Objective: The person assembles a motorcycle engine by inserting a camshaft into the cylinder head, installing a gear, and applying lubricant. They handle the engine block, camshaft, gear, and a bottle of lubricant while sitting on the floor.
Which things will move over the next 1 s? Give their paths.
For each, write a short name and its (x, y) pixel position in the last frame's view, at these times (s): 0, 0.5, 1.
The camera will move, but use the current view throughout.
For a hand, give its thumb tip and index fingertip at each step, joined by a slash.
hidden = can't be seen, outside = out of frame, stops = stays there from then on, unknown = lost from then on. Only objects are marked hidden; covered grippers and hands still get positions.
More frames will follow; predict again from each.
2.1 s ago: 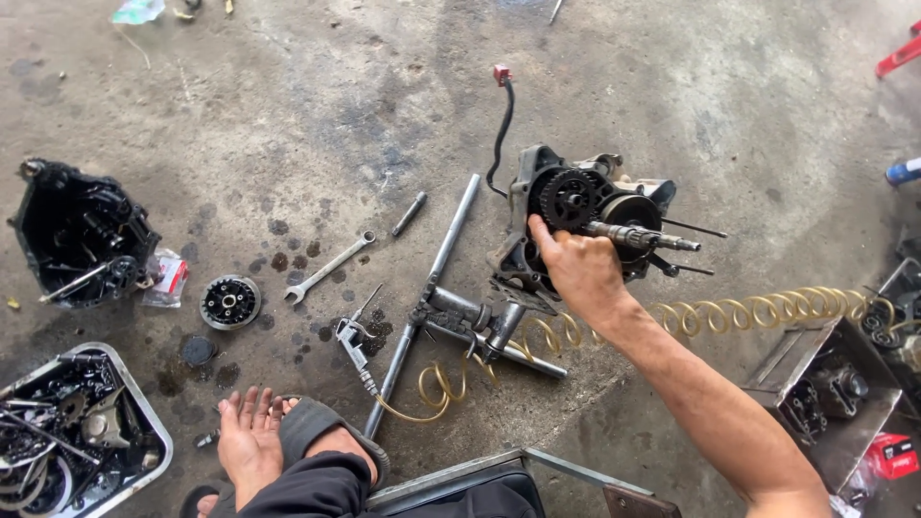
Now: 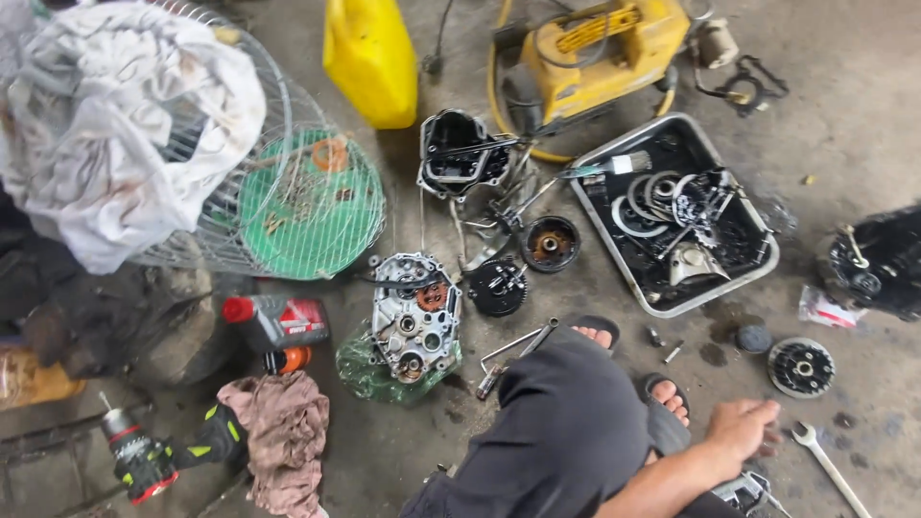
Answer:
left hand: (776, 407)/(778, 413) (780, 413)/(786, 418) (715, 384)/(720, 397)

